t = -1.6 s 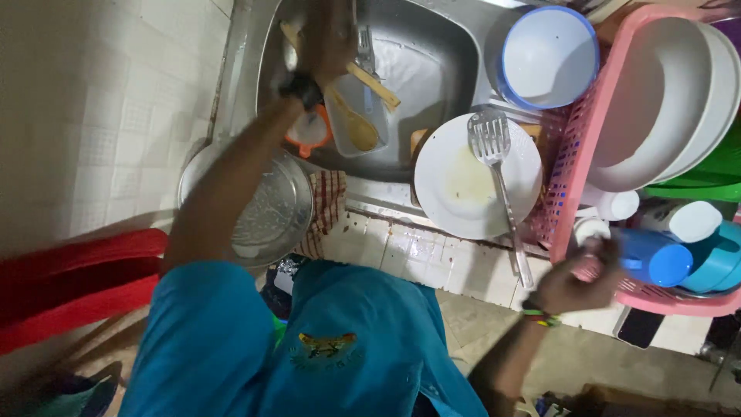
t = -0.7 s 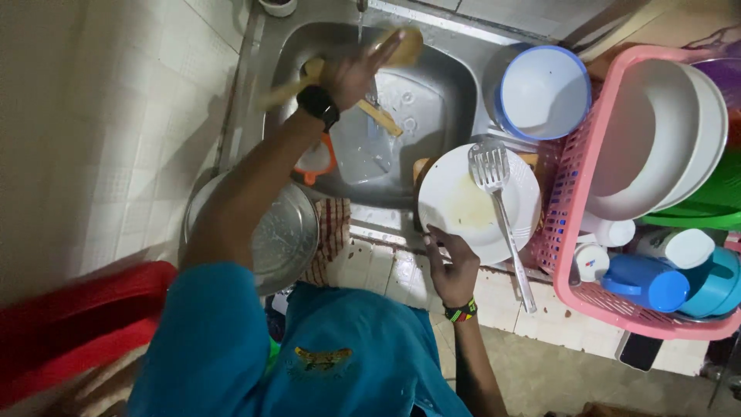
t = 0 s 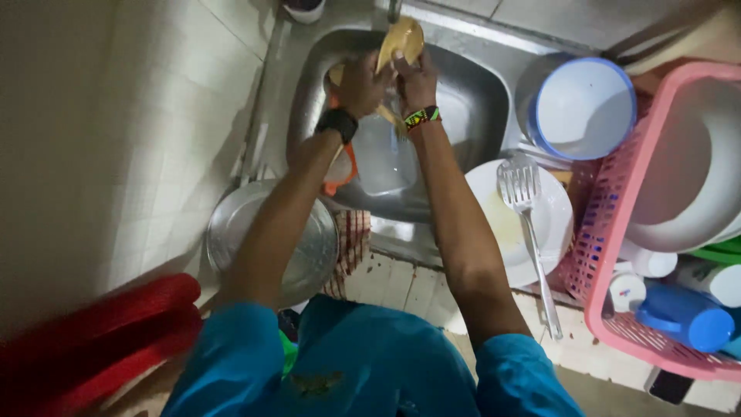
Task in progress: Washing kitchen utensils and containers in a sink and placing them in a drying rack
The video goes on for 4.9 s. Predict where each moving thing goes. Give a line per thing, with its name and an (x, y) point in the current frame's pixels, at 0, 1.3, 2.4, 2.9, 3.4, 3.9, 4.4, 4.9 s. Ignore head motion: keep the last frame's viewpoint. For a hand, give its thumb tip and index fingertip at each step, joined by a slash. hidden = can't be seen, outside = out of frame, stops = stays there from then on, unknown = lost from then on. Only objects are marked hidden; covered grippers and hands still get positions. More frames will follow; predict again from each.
deep-bowled wooden spoon: (376, 75) (383, 123) (409, 85) (385, 60) (380, 25) (343, 8) (334, 16) (366, 86)
left hand: (393, 62)/(388, 71) (388, 41)/(388, 30) (385, 3)/(390, 25) (385, 45)/(385, 39) (386, 39)/(383, 23) (381, 30)/(376, 22) (372, 34)/(371, 29) (381, 80)/(383, 57)
right hand: (393, 55)/(399, 43) (389, 68)/(402, 30) (418, 89)/(412, 108) (397, 51)/(396, 85) (394, 44)/(389, 58) (386, 45)/(386, 45) (384, 35)/(390, 46) (389, 69)/(386, 46)

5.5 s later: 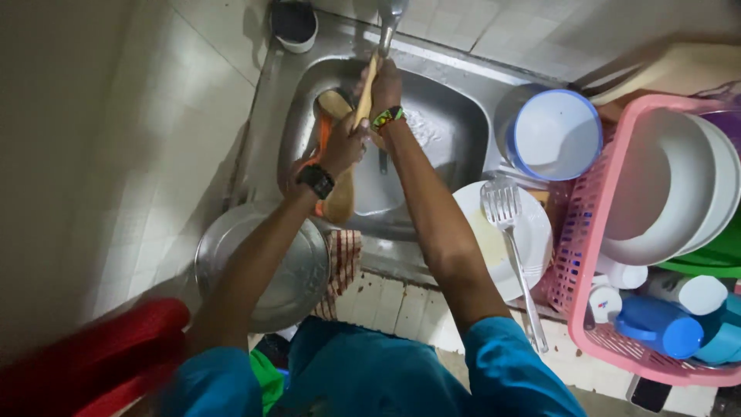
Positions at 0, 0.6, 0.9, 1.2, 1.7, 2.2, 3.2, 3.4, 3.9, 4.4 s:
deep-bowled wooden spoon: (355, 133) (367, 147) (365, 135) (409, 104) (442, 135) (612, 250) outside outside outside outside
left hand: (367, 120)/(370, 125) (366, 105)/(376, 139) (379, 93)/(386, 109) (412, 80)/(402, 106) (404, 87)/(396, 89) (374, 152)/(376, 135) (362, 198)/(356, 185) (364, 205)/(363, 184) (373, 217)/(375, 191) (373, 181)/(364, 187)
right hand: (385, 60)/(370, 64) (375, 59)/(366, 57) (395, 68)/(394, 59) (461, 97)/(460, 90) (541, 178)/(558, 182) (687, 342)/(705, 350) unknown

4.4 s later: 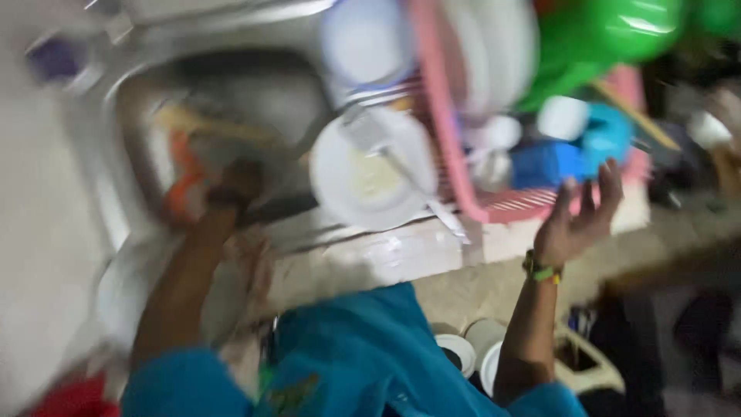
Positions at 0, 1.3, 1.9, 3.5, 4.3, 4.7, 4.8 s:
metal tablespoon: hidden (195, 108) hidden (163, 66) (128, 78) (111, 56) (110, 53)
left hand: (258, 166)/(255, 176) (167, 142)/(165, 136) (157, 52)/(176, 64) (174, 81)/(174, 76) (175, 104)/(162, 100) (150, 62)/(155, 69) (144, 66)/(151, 61)
right hand: (567, 175)/(600, 166) (174, 77)/(182, 90) (193, 76)/(198, 95) (169, 76)/(162, 66) (162, 95)/(170, 67) (154, 63)/(167, 59) (154, 63)/(164, 60)

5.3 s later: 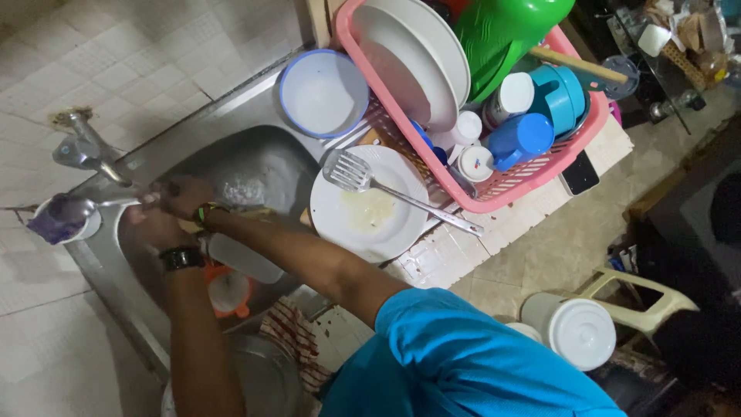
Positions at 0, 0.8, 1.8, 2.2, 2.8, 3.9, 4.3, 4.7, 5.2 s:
flat wooden spatula: (208, 228) (208, 228) (210, 220) (212, 226) (224, 227) (230, 216) (227, 216) (242, 219) (245, 220)
metal tablespoon: (106, 204) (147, 204) (703, 86) (627, 35) hidden hidden hidden hidden hidden
left hand: (148, 206)/(153, 201) (180, 218)/(167, 193) (246, 232)/(245, 211) (261, 240)/(258, 224) (254, 252)/(252, 235) (247, 271)/(244, 267) (218, 273)/(222, 259) (156, 200)/(163, 190) (157, 177)/(173, 174)
right hand: (149, 194)/(162, 195) (191, 217)/(187, 197) outside (611, 47)/(632, 30) (553, 69)/(544, 65) (166, 194)/(164, 184) (139, 182)/(152, 189) (183, 176)/(184, 184) (180, 194)/(170, 196)

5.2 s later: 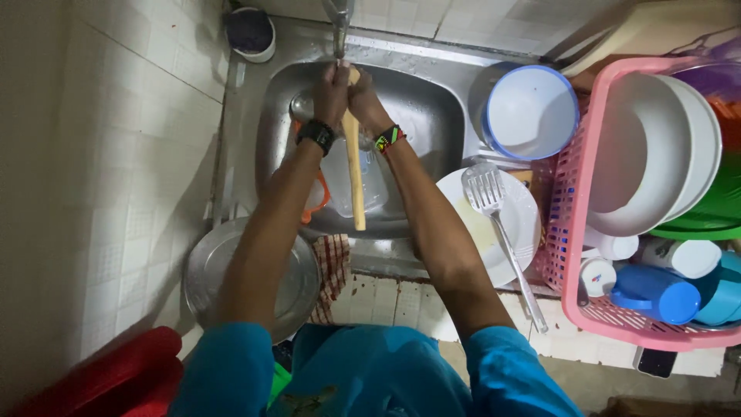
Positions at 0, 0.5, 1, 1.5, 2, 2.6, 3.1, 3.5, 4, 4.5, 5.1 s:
flat wooden spatula: (353, 145) (360, 138) (359, 132) (352, 109) (351, 82) (351, 79) (388, 82) (412, 91) (412, 105) (392, 138) (583, 193)
left hand: (344, 62)/(351, 68) (327, 50)/(333, 70) (360, 63)/(339, 62) (341, 77)/(345, 93) (352, 89)/(355, 92) (364, 70)/(361, 65) (377, 54)/(378, 81) (379, 57)/(370, 86) (370, 79)/(368, 94) (356, 86)/(359, 92) (366, 120)/(355, 119)
right hand: (341, 88)/(334, 83) (345, 104)/(345, 119) (351, 103)/(350, 115) (354, 73)/(352, 86) (339, 65)/(345, 65) (380, 67)/(378, 67) (417, 86)/(418, 88) (443, 99)/(442, 94) (433, 120)/(428, 118) (403, 168)/(399, 163) (573, 196)/(576, 194)

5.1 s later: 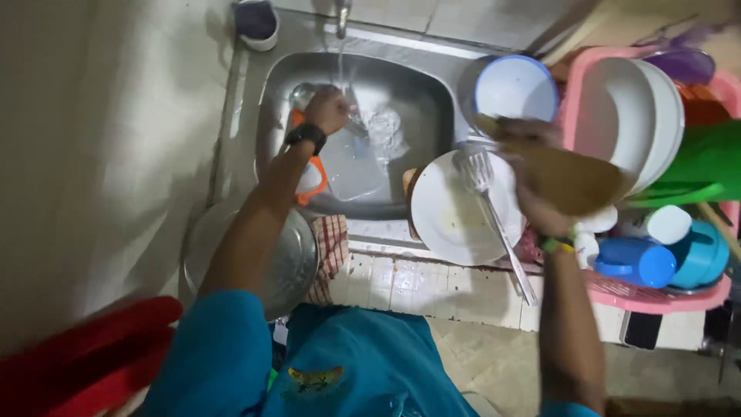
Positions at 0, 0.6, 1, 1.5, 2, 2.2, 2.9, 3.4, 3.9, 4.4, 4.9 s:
flat wooden spatula: (556, 168) (699, 236) outside (718, 206) hidden hidden hidden hidden hidden hidden hidden
round metal serving ladle: (306, 98) (306, 98) (306, 98) (309, 99) (313, 99) (322, 103) (329, 88) (341, 87) (353, 99) (348, 93) (350, 92)
left hand: (354, 113)/(344, 111) (346, 137)/(357, 119) (340, 143)/(351, 129) (330, 144)/(329, 134) (325, 127)/(331, 112) (314, 111)/(323, 101) (317, 124)/(334, 105) (326, 146)/(344, 135) (328, 78)/(325, 56) (337, 55)/(336, 57) (324, 44)/(324, 53)

